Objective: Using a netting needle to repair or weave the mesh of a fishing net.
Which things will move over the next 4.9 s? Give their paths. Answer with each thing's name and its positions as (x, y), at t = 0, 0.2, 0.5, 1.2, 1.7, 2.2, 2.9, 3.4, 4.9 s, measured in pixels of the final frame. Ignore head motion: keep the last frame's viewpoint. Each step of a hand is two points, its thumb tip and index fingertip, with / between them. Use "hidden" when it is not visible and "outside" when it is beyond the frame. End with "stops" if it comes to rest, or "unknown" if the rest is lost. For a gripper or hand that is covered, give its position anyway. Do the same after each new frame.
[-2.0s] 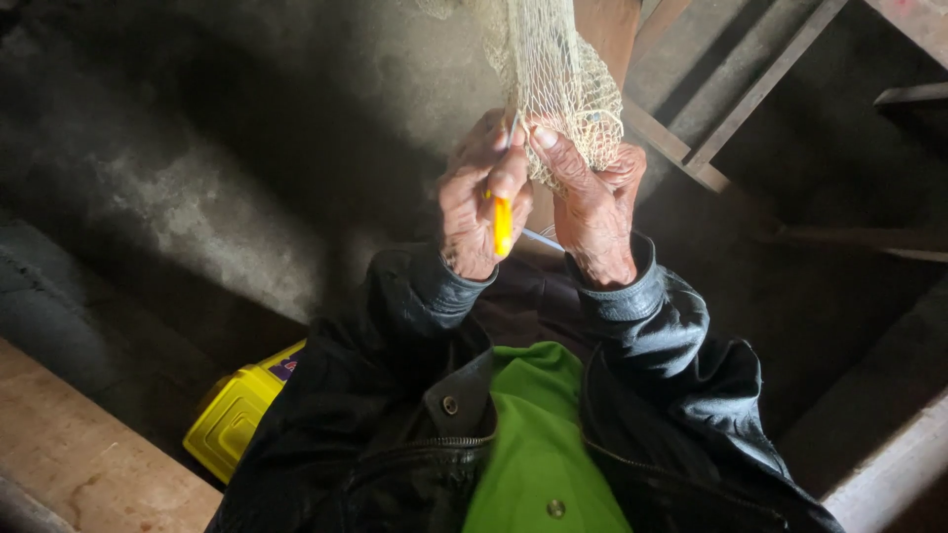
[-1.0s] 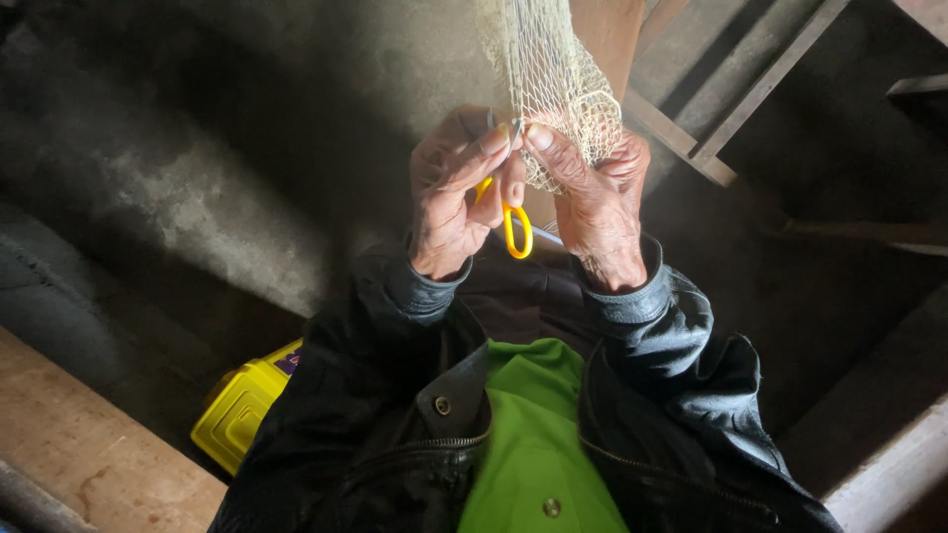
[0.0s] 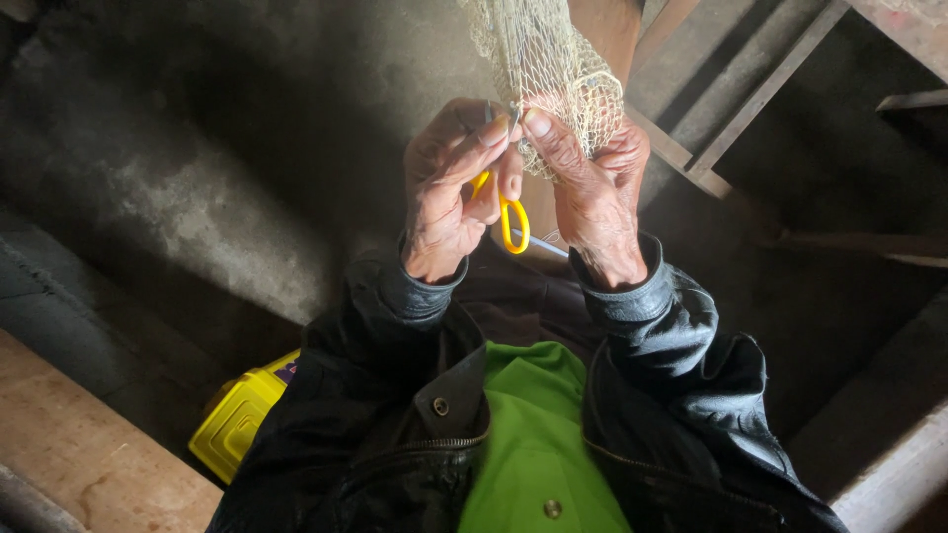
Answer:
yellow-handled scissors: (499, 185) (500, 184) (499, 181) (491, 184) (503, 184) (352, 131) (473, 201) (490, 202) (535, 200)
cream mesh fishing net: (554, 80) (555, 79) (555, 80) (555, 80) (538, 25) outside (558, 88) (562, 81) (577, 98)
left hand: (498, 136)/(507, 133) (499, 135)/(508, 132) (497, 135)/(508, 134) (494, 132)/(502, 138) (496, 153)/(501, 123) (323, 64)/(299, 80) (490, 178)/(498, 161) (514, 170)/(533, 147) (523, 137)/(541, 143)
right hand: (528, 119)/(527, 112) (529, 120)/(528, 114) (529, 122)/(526, 119) (525, 119)/(519, 125) (529, 125)/(519, 168) (535, 122)/(543, 105) (556, 139)/(567, 133) (559, 126)/(579, 113) (548, 148)/(552, 136)

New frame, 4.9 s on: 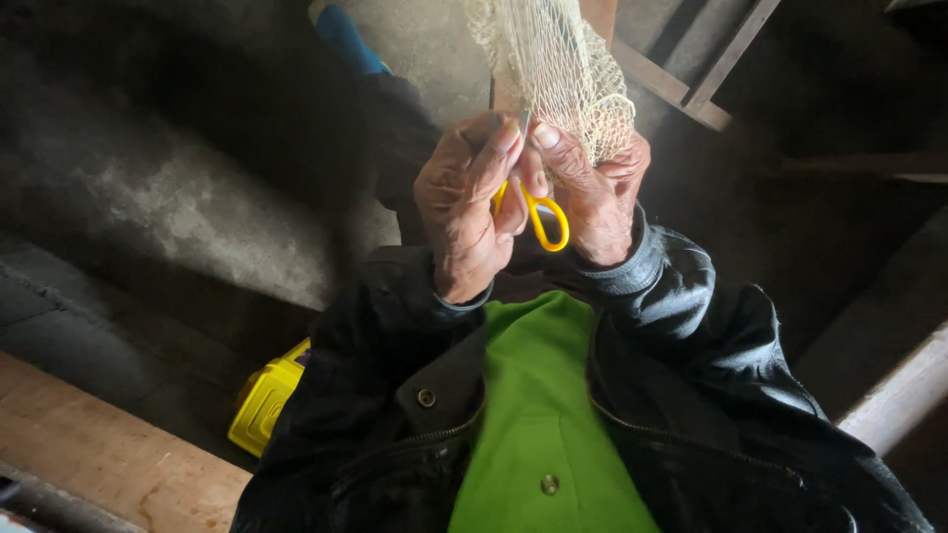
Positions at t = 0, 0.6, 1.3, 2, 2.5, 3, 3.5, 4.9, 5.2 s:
yellow-handled scissors: (524, 192) (521, 182) (515, 186) (514, 194) (506, 196) (492, 195) (504, 182) (502, 187) (481, 179)
cream mesh fishing net: (557, 80) (538, 74) (545, 75) (535, 86) (550, 87) (531, 80) (547, 81) (538, 84) (538, 89)
left hand: (504, 128)/(524, 131) (496, 140)/(501, 132) (501, 133)/(506, 127) (487, 142)/(501, 142) (491, 145)/(500, 133) (484, 138)/(500, 129) (494, 134)/(499, 115) (501, 146)/(511, 133) (510, 160)/(507, 144)
right hand: (532, 136)/(534, 123) (521, 127)/(518, 157) (528, 119)/(527, 169) (520, 130)/(517, 159) (524, 135)/(527, 122) (507, 123)/(517, 110) (517, 119)/(523, 115) (506, 134)/(507, 131) (529, 157)/(517, 118)

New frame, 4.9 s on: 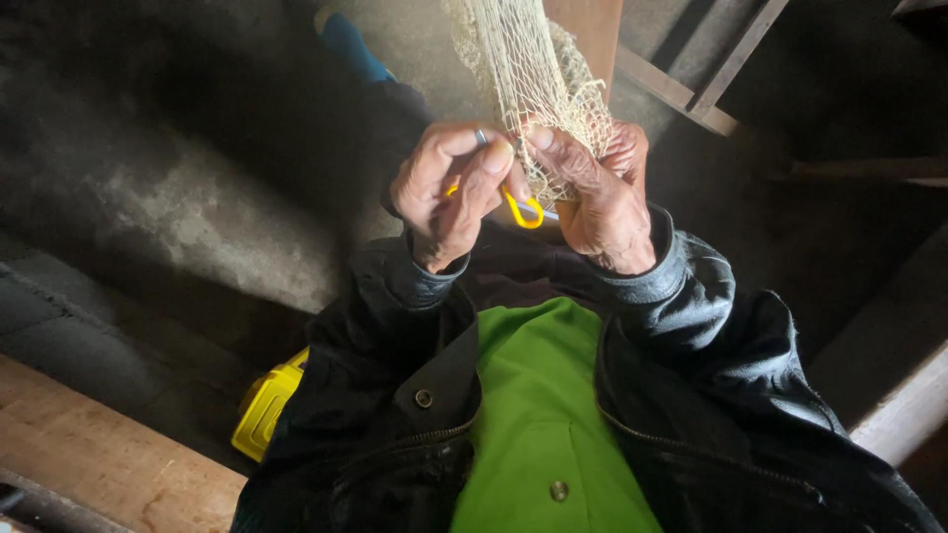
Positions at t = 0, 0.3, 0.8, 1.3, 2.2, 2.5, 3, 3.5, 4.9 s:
yellow-handled scissors: (505, 191) (484, 183) (481, 198) (479, 215) (518, 192) (517, 196) (519, 197) (523, 174) hidden
cream mesh fishing net: (541, 89) (540, 94) (550, 99) (556, 95) (568, 71) (565, 74) (567, 76) (566, 73) (554, 73)
left hand: (504, 151)/(513, 138) (513, 164)/(510, 149) (506, 157)/(523, 157) (502, 189)/(500, 163) (521, 151)/(528, 127) (521, 142)/(534, 130) (517, 137)/(539, 126) (524, 131)/(526, 111) (519, 146)/(527, 121)
right hand: (509, 139)/(510, 136) (531, 161)/(520, 123) (536, 155)/(570, 186) (554, 141)/(560, 142) (552, 122)/(557, 105) (555, 123)/(560, 82) (548, 124)/(558, 98) (539, 120)/(549, 113) (526, 103)/(539, 131)

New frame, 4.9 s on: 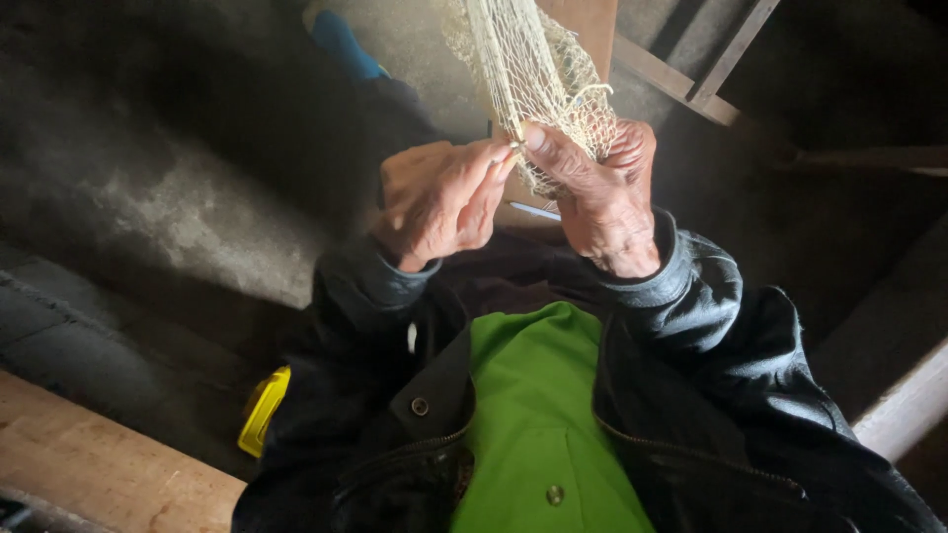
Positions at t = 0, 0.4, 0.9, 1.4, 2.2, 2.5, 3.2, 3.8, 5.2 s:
yellow-handled scissors: hidden (474, 131) (474, 126) (513, 203) (503, 166) (498, 149) (506, 178) (512, 201) (489, 148)
cream mesh fishing net: (538, 86) (540, 93) (541, 93) (552, 80) (565, 98) (574, 107) (595, 104) (545, 45) (559, 81)
left hand: (505, 161)/(512, 136) (509, 152)/(510, 147) (510, 156)/(525, 140) (521, 172)/(522, 139) (510, 204)/(541, 176) (537, 177)/(550, 179) (551, 186)/(565, 179) (509, 132)/(503, 138) (541, 180)/(543, 186)
right hand: (510, 117)/(525, 145) (532, 141)/(526, 122) (538, 146)/(541, 125) (541, 136)/(547, 123) (546, 155)/(564, 142) (566, 173)/(571, 158) (595, 180)/(596, 151) (537, 126)/(526, 131) (574, 173)/(576, 157)

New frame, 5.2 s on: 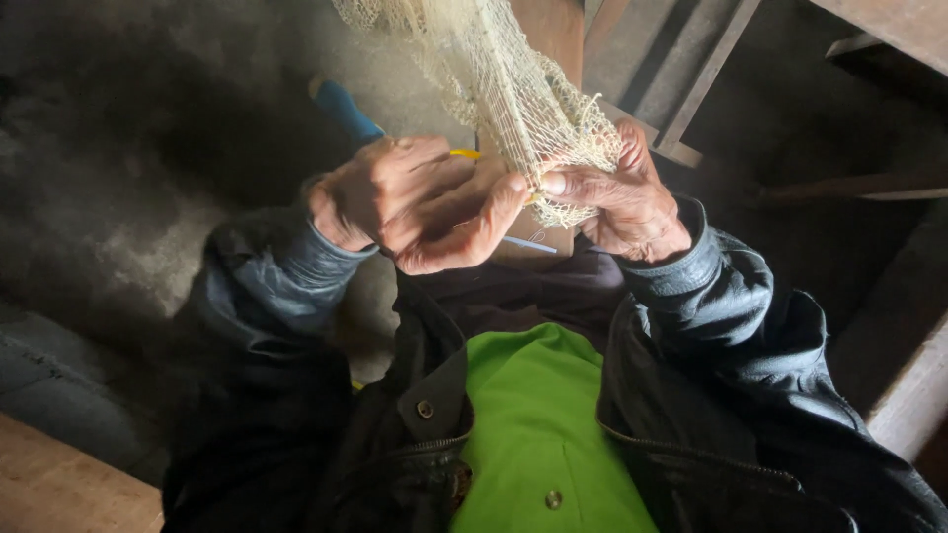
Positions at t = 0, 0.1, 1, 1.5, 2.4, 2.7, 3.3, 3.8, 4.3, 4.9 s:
yellow-handled scissors: (468, 158) (471, 156) (505, 244) (499, 232) (506, 224) (500, 226) (485, 213) (472, 224) (476, 205) (476, 223)
left hand: (515, 187)/(514, 186) (524, 222)/(517, 212) (507, 199)/(506, 182) (503, 192)/(510, 182) (484, 174)/(494, 165) (495, 192)/(494, 180) (494, 180)/(493, 168) (477, 173)/(499, 152) (487, 179)/(484, 166) (485, 166)/(489, 176)
right hand: (544, 186)/(544, 171) (537, 194)/(529, 130) (512, 167)/(521, 145) (521, 166)/(524, 159) (511, 176)/(511, 169) (521, 177)/(522, 166) (511, 169)/(518, 172) (492, 155)/(502, 128) (501, 154)/(511, 153) (505, 154)/(511, 140)

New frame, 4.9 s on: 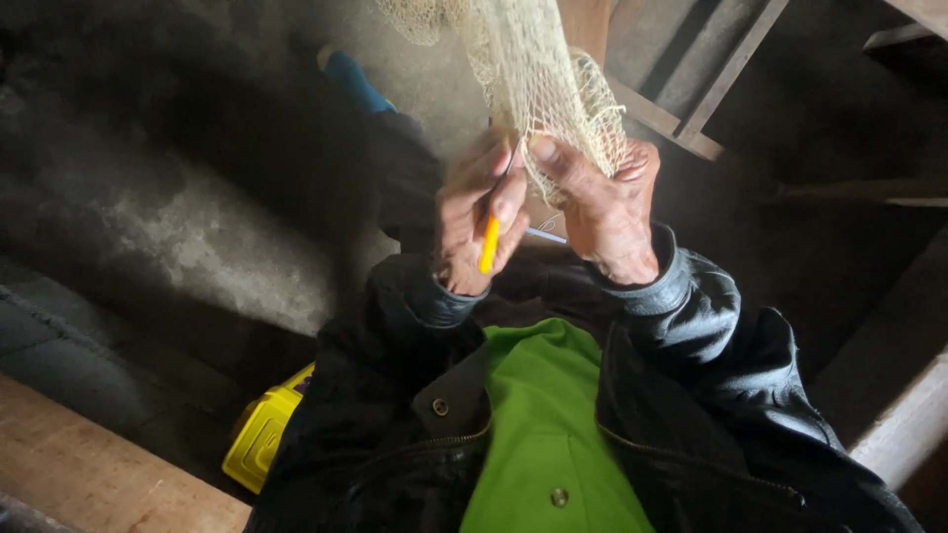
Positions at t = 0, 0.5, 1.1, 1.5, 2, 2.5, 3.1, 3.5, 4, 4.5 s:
yellow-handled scissors: (496, 212) (507, 187) (488, 214) (511, 196) (514, 220) (507, 216) (506, 213) (498, 190) (487, 157) hidden
left hand: (510, 151)/(514, 162) (534, 162)/(517, 145) (505, 149)/(500, 164) (514, 161)/(508, 145) (514, 162)/(521, 160) (517, 162)/(518, 160) (525, 181)/(526, 172) (523, 185)/(528, 167) (523, 181)/(543, 164) (532, 181)/(534, 162)
right hand: (533, 139)/(540, 124) (533, 139)/(550, 132) (523, 137)/(536, 125) (551, 160)/(559, 155) (526, 149)/(541, 134) (525, 148)/(545, 127) (527, 160)/(552, 142) (536, 147)/(573, 139) (550, 147)/(595, 143) (554, 150)/(578, 149)

